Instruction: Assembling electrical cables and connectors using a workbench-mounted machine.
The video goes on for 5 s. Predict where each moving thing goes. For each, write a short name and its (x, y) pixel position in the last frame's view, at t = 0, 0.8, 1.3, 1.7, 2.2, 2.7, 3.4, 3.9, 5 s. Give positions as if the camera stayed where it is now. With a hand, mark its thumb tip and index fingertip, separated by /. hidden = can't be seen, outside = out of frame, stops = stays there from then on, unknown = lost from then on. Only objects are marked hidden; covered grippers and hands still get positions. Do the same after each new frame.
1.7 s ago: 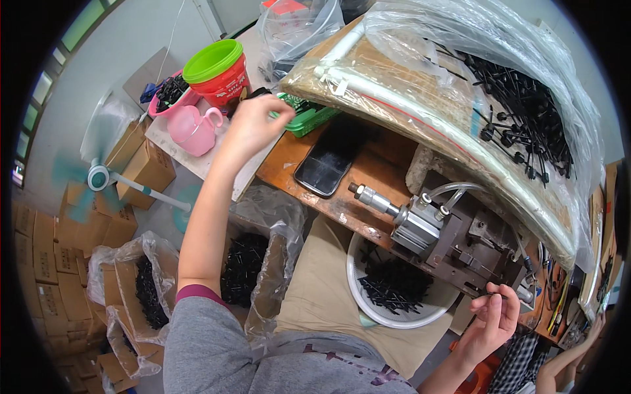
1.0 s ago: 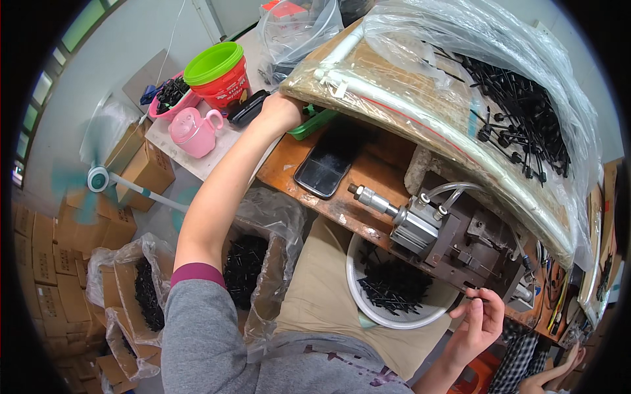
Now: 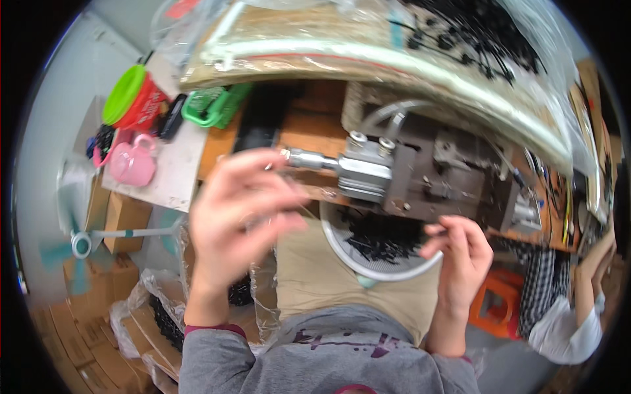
black plastic pin with cap: (434, 232) (434, 255) (431, 259) (432, 257) (436, 251) (318, 200) hidden hidden hidden
black plastic pin with cap: hidden hidden hidden hidden hidden hidden hidden (441, 48) (445, 193)
bunch of black plastic pins: hidden hidden hidden hidden hidden hidden hidden (477, 34) (506, 62)
left hand: (298, 223)/(298, 192) (396, 297)/(412, 280) (396, 303)/(410, 283) (397, 302)/(410, 282) (400, 290)/(414, 278) (329, 249)/(316, 229) (212, 100)/(190, 95) (407, 69)/(409, 49) (425, 246)/(437, 227)
right hand: (453, 228)/(441, 217) (460, 226)/(443, 227) (456, 234)/(437, 236) (457, 235)/(436, 234) (439, 242)/(439, 230) unknown

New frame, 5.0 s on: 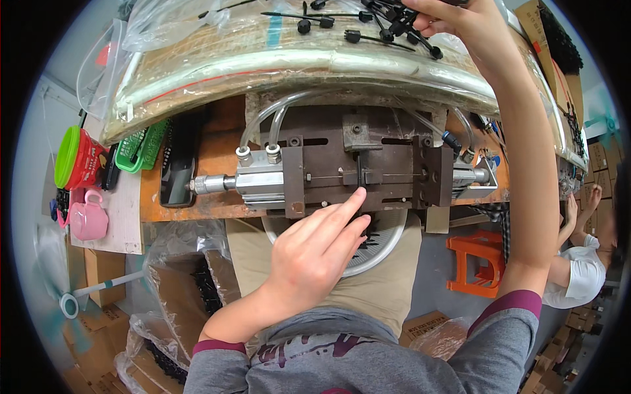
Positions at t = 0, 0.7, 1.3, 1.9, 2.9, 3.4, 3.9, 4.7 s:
bunch of black plastic pins: (402, 18) (456, 106) (450, 188) (436, 209) (420, 248) hidden hidden hidden
black plastic pin with cap: hidden hidden hidden hidden (413, 246) (364, 180) (364, 174) hidden
black plastic pin with cap: hidden hidden hidden hidden hidden (446, 242) (424, 206) (361, 173)
left hand: (357, 240)/(362, 219) (361, 228)/(366, 209) (361, 248)/(364, 228) (372, 243)/(379, 221) (390, 263)/(394, 228) (359, 237)/(363, 217) (358, 232)/(361, 211) (325, 42)/(301, 29)
right hand: outside (462, 83)/(444, 84) (440, 188)/(433, 170) (420, 217)/(420, 212) (413, 242)/(417, 215) (393, 279)/(441, 207) (398, 238)/(416, 221) (369, 221)/(368, 215)

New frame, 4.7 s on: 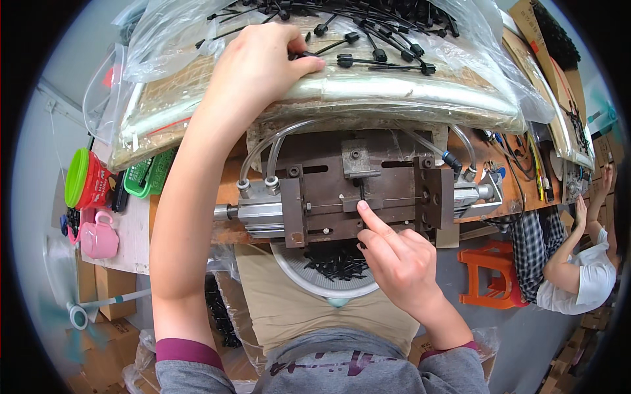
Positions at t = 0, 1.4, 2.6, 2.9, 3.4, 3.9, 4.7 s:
black plastic pin with cap: hidden (341, 221) (364, 196) (365, 197) hidden hidden hidden
bunch of black plastic pins: hidden hidden (388, 35) (411, 27) (451, 24) (433, 187) (458, 217)
left hand: (319, 66)/(295, 54) (340, 273)/(345, 244) (360, 252)/(364, 237) (359, 252)/(364, 237) (382, 287)/(380, 243) (357, 235)/(346, 193) (356, 279)/(348, 263)
right hand: (372, 245)/(370, 239) (374, 258)/(370, 241) (389, 51)/(389, 39) (408, 41)/(414, 28) (461, 9)/(455, 5) (444, 173)/(444, 147) (488, 209)/(492, 190)

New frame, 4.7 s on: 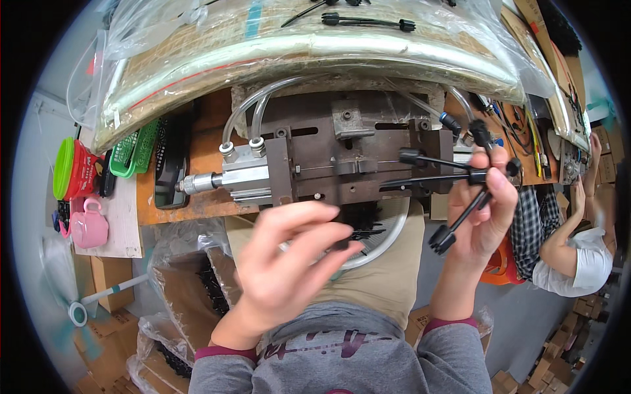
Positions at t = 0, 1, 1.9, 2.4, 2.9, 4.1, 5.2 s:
bunch of black plastic pins: (458, 182) (460, 195) (475, 190) (423, 241) (450, 208) (458, 200) hidden
left hand: (351, 247)/(342, 229) (404, 270)/(410, 218) (357, 223)/(357, 205) (402, 274)/(402, 227) (365, 234)/(365, 209) (363, 240)/(351, 223) (354, 251)/(361, 230)
right hand: (490, 175)/(494, 155) (479, 200)/(488, 182) (484, 210)/(503, 199) (391, 272)/(415, 263) (466, 226)/(472, 212) (465, 206)/(462, 191) (446, 207)/(446, 171)

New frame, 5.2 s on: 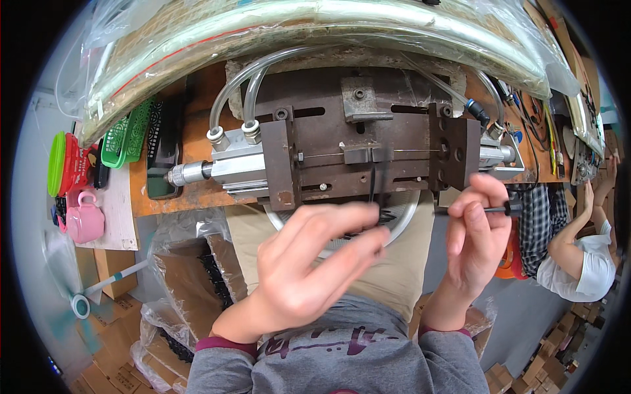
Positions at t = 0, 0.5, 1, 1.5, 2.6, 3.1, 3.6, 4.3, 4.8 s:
black plastic pin with cap: (381, 187) (369, 146) hidden hidden hidden hidden hidden hidden hidden
black plastic pin with cap: (488, 210) (483, 221) (376, 178) (370, 150) hidden hidden hidden hidden hidden
bunch of black plastic pins: hidden hidden hidden hidden outside outside outside (462, 194) (454, 223)
left hand: (363, 251)/(373, 230) (363, 215)/(369, 193) (173, 391)/outside (203, 370)/outside (268, 387)/(314, 367) (349, 289)/(353, 287) outside (366, 225)/(373, 196) (371, 212)/(371, 189)
right hand: (468, 207)/(469, 165) (493, 260)/(482, 197) (373, 224)/(377, 207) (374, 211)/(373, 199) outside outside (412, 6)/outside (439, 210)/(450, 175) (437, 240)/(459, 213)

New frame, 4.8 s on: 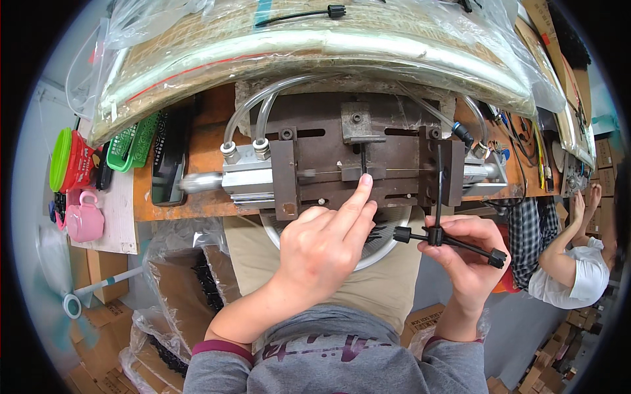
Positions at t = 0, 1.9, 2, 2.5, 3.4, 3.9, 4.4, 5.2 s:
black plastic pin with cap: hidden (370, 200) (360, 176) (364, 171) hidden hidden hidden hidden
black plastic pin with cap: hidden (480, 224) (477, 223) (451, 221) (367, 184) hidden hidden hidden
black plastic pin with cap: (306, 15) hidden hidden hidden (329, 27) (387, 205) (373, 220) (361, 169)
bunch of black plastic pins: hidden hidden hidden hidden hidden outside outside (365, 2)
left hand: (364, 226)/(365, 204) (362, 262)/(367, 242) (359, 237)/(359, 221) (369, 234)/(372, 211) (334, 75)/(333, 39) (365, 277)/(372, 252) (361, 281)/(369, 260) (361, 231)/(361, 213)
right hand: (425, 250)/(445, 225) (457, 223)/(453, 201) (473, 228)/(458, 193) (422, 271)/(452, 223) (378, 177)/(391, 153) outside outside (404, 4)/outside

